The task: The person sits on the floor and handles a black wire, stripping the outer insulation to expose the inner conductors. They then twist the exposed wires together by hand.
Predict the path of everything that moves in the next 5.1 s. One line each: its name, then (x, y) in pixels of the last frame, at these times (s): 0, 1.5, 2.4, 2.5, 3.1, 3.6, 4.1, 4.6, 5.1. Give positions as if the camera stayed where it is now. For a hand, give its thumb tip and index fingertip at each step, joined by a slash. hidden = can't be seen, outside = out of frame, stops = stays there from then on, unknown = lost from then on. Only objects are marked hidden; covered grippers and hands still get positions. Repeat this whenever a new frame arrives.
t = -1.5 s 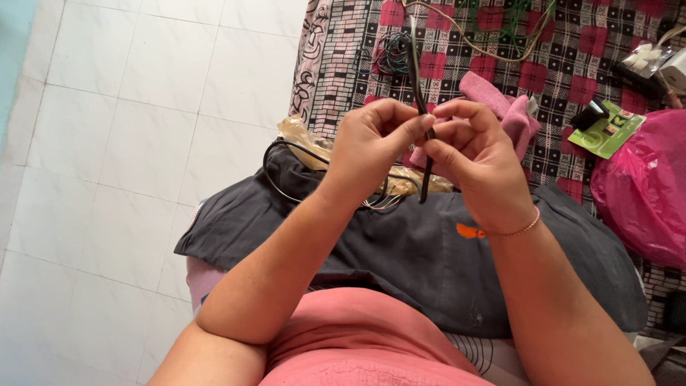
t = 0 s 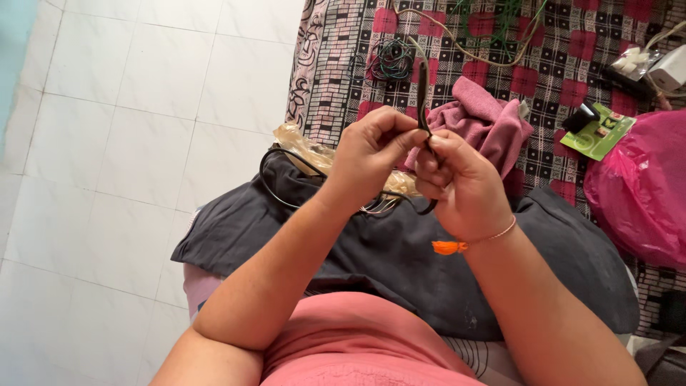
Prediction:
black cable with exposed white inner wire: (427, 133) (422, 130) (425, 125) (422, 124) (420, 122) (426, 122) (425, 119) (423, 125) (425, 129)
left hand: (420, 135)/(417, 133) (411, 129)/(416, 123) (423, 138)/(421, 133) (423, 135)/(421, 131) (421, 131)/(421, 127) (421, 128)/(431, 108) (431, 129)/(432, 105) (421, 124)/(431, 106) (414, 125)/(427, 115)

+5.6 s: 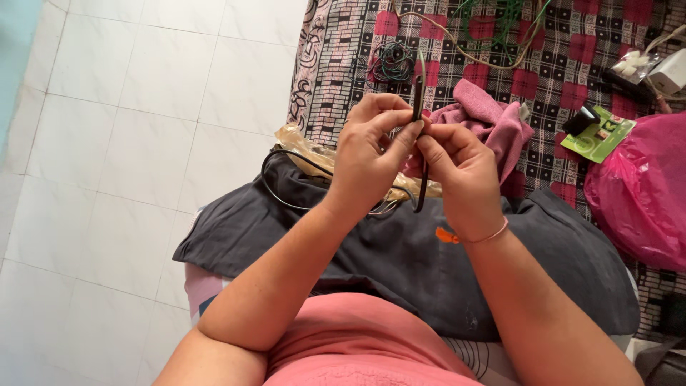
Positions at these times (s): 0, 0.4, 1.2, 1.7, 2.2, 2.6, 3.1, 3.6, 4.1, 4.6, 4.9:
black cable with exposed white inner wire: (420, 139) (421, 144) (412, 143) (426, 123) (439, 121) (440, 122) (441, 129) (438, 161) (439, 164) stops
left hand: (417, 127)/(419, 118) (416, 124)/(423, 120) (405, 112)/(420, 114) (423, 128)/(423, 124) (431, 136)/(430, 140) (426, 133)/(431, 148) (432, 137)/(434, 150) (439, 146)/(435, 152) (422, 131)/(460, 157) (423, 176)/(455, 166) (425, 174)/(452, 168)
right hand: (427, 140)/(419, 132) (432, 138)/(417, 133) (420, 143)/(409, 141) (433, 133)/(435, 116) (446, 126)/(440, 121) (447, 126)/(435, 124) (461, 123)/(444, 127) (463, 126)/(443, 129) (471, 124)/(442, 120) (486, 119)/(462, 119) (483, 119)/(458, 117)

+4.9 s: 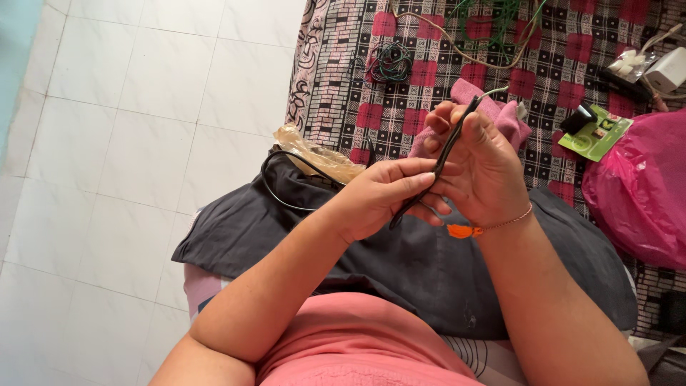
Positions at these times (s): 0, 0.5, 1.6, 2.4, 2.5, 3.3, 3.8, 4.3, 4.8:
black cable with exposed white inner wire: (438, 166) (421, 141) (422, 138) (428, 153) (429, 155) (441, 161) (444, 167) (442, 170) (435, 163)
left hand: (423, 173)/(451, 167) (411, 149)/(428, 144) (406, 142)/(412, 146) (418, 149)/(429, 156) (417, 156)/(429, 165) (424, 171)/(432, 191) (431, 179)/(451, 181) (425, 177)/(440, 189) (422, 166)/(430, 186)
right hand: (480, 118)/(456, 116) (436, 136)/(414, 128) (429, 146)/(419, 132) (440, 139)/(430, 139) (442, 142)/(430, 147) (449, 163)/(437, 160) (471, 142)/(457, 145) (473, 148)/(450, 145) (454, 155)/(432, 146)

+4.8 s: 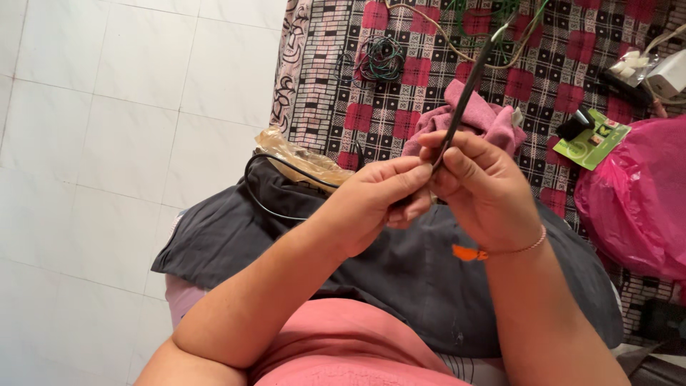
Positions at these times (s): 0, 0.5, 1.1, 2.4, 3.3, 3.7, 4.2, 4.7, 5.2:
black cable with exposed white inner wire: (437, 162) (444, 170) (427, 157) (412, 167) (415, 169) (428, 162) (437, 158) (436, 163) (415, 166)
left hand: (423, 165)/(431, 186) (424, 179)/(442, 190) (423, 170)/(430, 156) (397, 181)/(391, 164) (399, 177)/(400, 162) (408, 181)/(415, 159) (411, 183)/(424, 158) (409, 186)/(417, 159) (391, 190)/(413, 160)
right hand: (457, 154)/(434, 144) (471, 150)/(451, 149) (438, 151)/(428, 145) (418, 160)/(445, 143) (417, 168)/(435, 161) (423, 163)/(443, 159) (441, 151)/(458, 149) (444, 156)/(453, 159) (415, 169)/(420, 161)

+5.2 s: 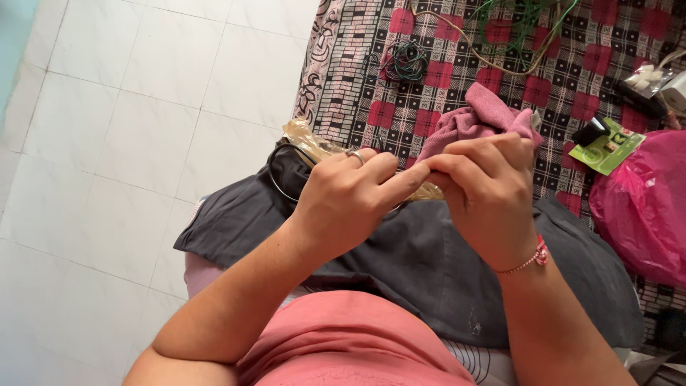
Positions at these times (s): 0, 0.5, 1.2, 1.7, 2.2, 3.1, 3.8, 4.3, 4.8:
black cable with exposed white inner wire: (429, 166) (418, 174) (413, 178) (417, 164) (425, 164) (436, 171) (441, 157) stops
left hand: (405, 189)/(429, 159) (411, 183)/(413, 163) (403, 190)/(408, 173) (405, 173)/(420, 183) (411, 167)/(415, 187) (421, 165)/(436, 184) (428, 157)/(450, 160) (433, 161)/(453, 171) (435, 162)/(456, 154)
right hand: (428, 170)/(434, 161) (423, 173)/(430, 169) (417, 183)/(422, 175) (426, 172)/(441, 149) (444, 162)/(425, 148) (455, 160)/(433, 154) (453, 160)/(438, 146) (482, 146)/(471, 127) (490, 135)/(487, 137)

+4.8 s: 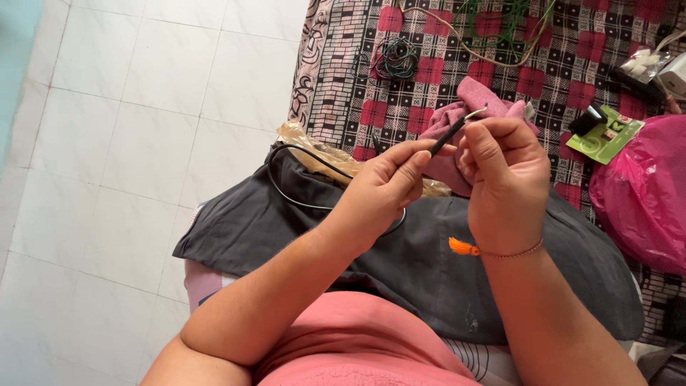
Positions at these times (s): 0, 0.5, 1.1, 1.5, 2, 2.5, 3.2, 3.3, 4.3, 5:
black cable with exposed white inner wire: (433, 152) (438, 160) (439, 161) (421, 143) (430, 149) (435, 156) (435, 153) (435, 155) (429, 156) (425, 152)
left hand: (425, 157)/(447, 149) (431, 162)/(459, 156) (429, 160)/(457, 158) (413, 148)/(439, 138) (425, 163)/(437, 141) (426, 167)/(445, 155) (427, 162)/(449, 169) (426, 162)/(448, 171) (422, 165)/(429, 181) (422, 162)/(421, 174)
right hand: (479, 128)/(476, 130) (477, 127)/(486, 131) (495, 112)/(509, 112) (468, 131)/(471, 136) (452, 143)/(454, 135) (461, 144)/(450, 125) (454, 148)/(442, 136) (453, 150)/(439, 137) (444, 157)/(433, 138) (435, 152)/(422, 133)

